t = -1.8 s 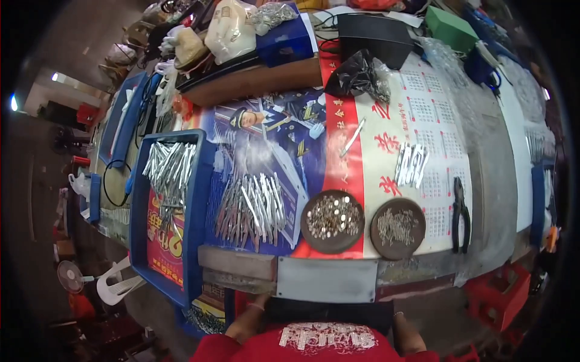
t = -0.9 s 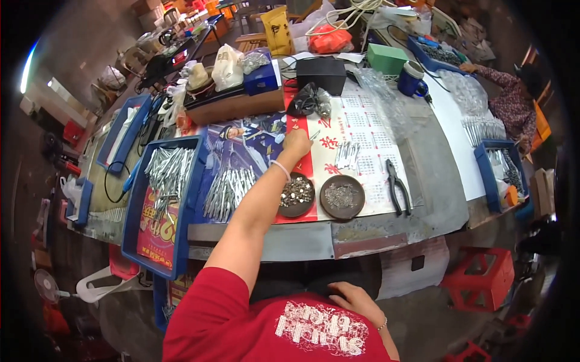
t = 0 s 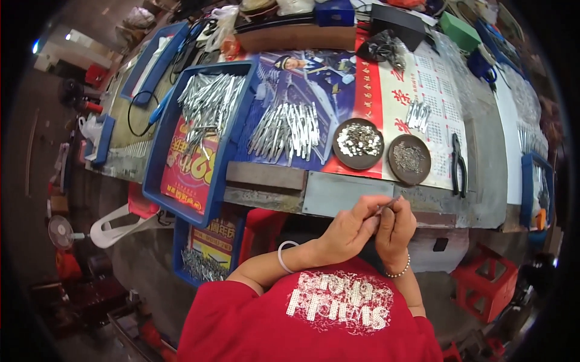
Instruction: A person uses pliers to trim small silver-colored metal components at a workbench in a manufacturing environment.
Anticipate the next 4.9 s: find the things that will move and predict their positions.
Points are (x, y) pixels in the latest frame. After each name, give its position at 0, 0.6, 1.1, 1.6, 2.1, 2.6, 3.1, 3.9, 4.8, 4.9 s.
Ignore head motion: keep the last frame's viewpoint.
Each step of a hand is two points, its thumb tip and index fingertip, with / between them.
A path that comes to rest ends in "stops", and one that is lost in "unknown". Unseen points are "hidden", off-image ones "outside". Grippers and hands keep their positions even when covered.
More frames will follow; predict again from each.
slim silver metal component: (384, 207) (372, 208) (372, 206) (364, 201) (366, 218) (355, 207) (303, 176) (307, 150) (316, 120) (319, 121)
left hand: (374, 219)/(385, 199) (366, 220)/(371, 207) (360, 218)/(364, 207) (356, 214)/(360, 201) (353, 218)/(366, 222) (343, 211)/(353, 212) (298, 182)/(303, 178) (306, 153)/(306, 148) (313, 121)/(308, 114) (314, 132)/(314, 125)
right hand: (384, 207)/(387, 212) (371, 204)/(377, 212) (365, 202)/(375, 209) (360, 199)/(367, 204) (384, 200)/(378, 219) (364, 207)/(369, 208) (294, 328)/(283, 308) (362, 240)/(360, 232) stops

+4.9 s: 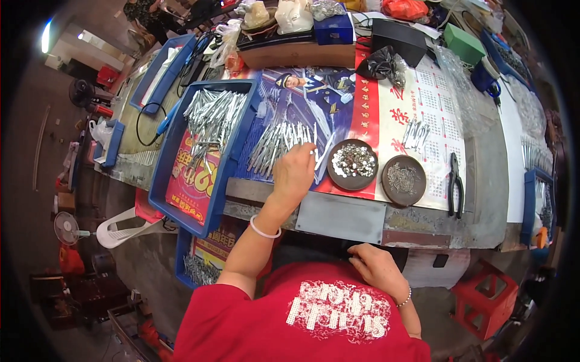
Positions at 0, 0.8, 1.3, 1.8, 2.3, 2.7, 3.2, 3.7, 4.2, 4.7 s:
black pliers: (455, 184) (455, 184) (455, 184) (455, 184) (455, 184) (455, 184) (466, 196) (493, 233) (476, 232) (440, 223)
left hand: (309, 153)/(309, 146) (332, 222)/(346, 206) outside outside/(319, 349) (333, 258)/(346, 248) (278, 222)/(283, 215) (281, 226)/(286, 218) (239, 313)/(261, 310) unknown
right hand: (353, 262)/(354, 252) (341, 262)/(340, 253) (312, 260)/(309, 250) (292, 260)/(290, 252) (348, 259)/(345, 251) (458, 196)/(473, 188) (464, 196)/(472, 192) (483, 266)/(488, 243) (450, 271)/(456, 253) (420, 263)/(423, 247)

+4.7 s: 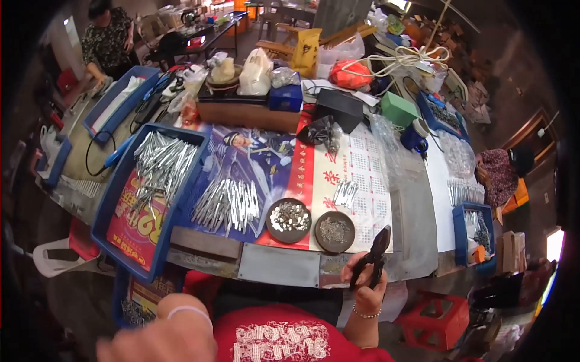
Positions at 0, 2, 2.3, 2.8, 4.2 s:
black pliers: (372, 257) (357, 271) (354, 269) (347, 265) (364, 268)
left hand: outside outside outside outside (258, 192)/(252, 192)
right hand: (360, 291)/(360, 280) (337, 296)/(337, 287) (331, 288)/(335, 278) (337, 295)/(338, 283) (341, 278)/(342, 277)

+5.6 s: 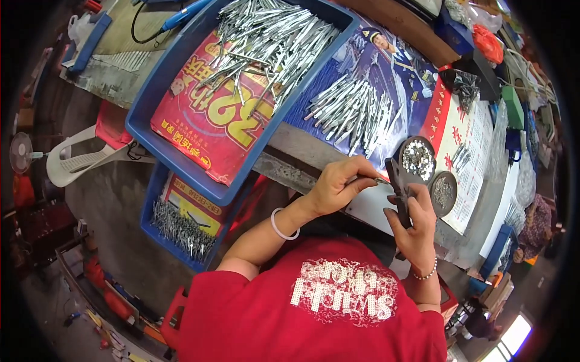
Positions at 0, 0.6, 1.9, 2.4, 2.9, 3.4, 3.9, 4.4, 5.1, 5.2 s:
black pliers: (399, 192) (386, 189) (387, 227) (389, 231) (379, 240) (384, 237) (384, 246) (380, 237) (380, 246) (388, 248)
slim silver metal component: (372, 179) (364, 174) (378, 212) (385, 215) (380, 218) stops
left hand: (370, 181)/(375, 175) (364, 181)/(367, 176) (378, 200)/(383, 205) (385, 212)/(385, 215) (380, 217)/(378, 219) stops
right hand: (393, 213)/(399, 204) (395, 210)/(403, 204) (379, 268)/(399, 246) (391, 270)/(407, 249) (387, 275)/(389, 251) (387, 270)/(398, 255) (385, 294)/(377, 266) (386, 267)/(398, 256) (382, 283)/(380, 266) (390, 287)/(383, 268)

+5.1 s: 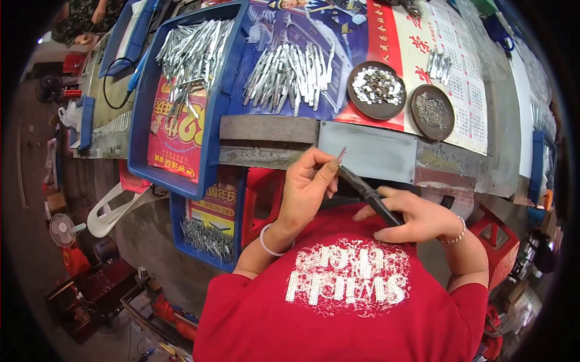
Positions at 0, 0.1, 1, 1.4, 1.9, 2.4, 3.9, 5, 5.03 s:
black pliers: (371, 195) (377, 195) (378, 155) (372, 145) (372, 145) (372, 145) (376, 149) (375, 167) (373, 161)
slim silver metal component: (336, 163) (336, 162) (351, 165) (372, 171) (366, 166) (353, 173) (243, 195) hidden hidden
left hand: (335, 165)/(337, 169) (334, 162)/(335, 165) (349, 172)/(355, 158) (363, 182)/(368, 157) (358, 179)/(356, 163) (346, 185)/(346, 175) (246, 204)/(243, 198) (231, 202)/(226, 189) (242, 205)/(239, 193)
right hand: (377, 238)/(372, 218) (385, 241)/(372, 219) (384, 182)/(389, 161) (368, 169)/(374, 168) (366, 158)/(373, 164) (353, 170)/(359, 174) (387, 157)/(388, 146) (380, 185)/(370, 185) (382, 189)/(372, 186)

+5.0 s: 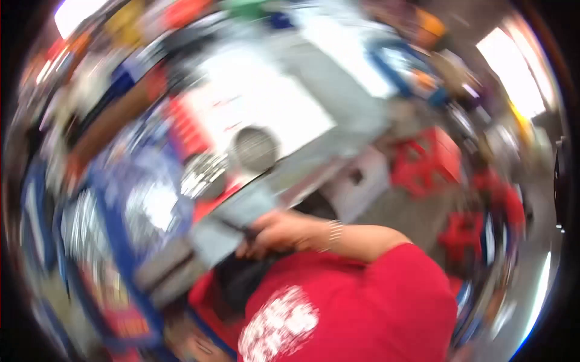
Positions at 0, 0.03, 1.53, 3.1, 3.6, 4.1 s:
black pliers: (246, 232) (239, 232) (273, 233) (210, 268) (214, 256) (248, 218)
left hand: (191, 331)/(181, 324) (202, 327)/(193, 320) (248, 284)/(256, 275) unknown
right hand: (256, 244)/(252, 248) (256, 247)/(251, 250) (289, 260)/(284, 262) (220, 289)/(222, 286) (222, 276)/(232, 276) (268, 261)/(260, 256)

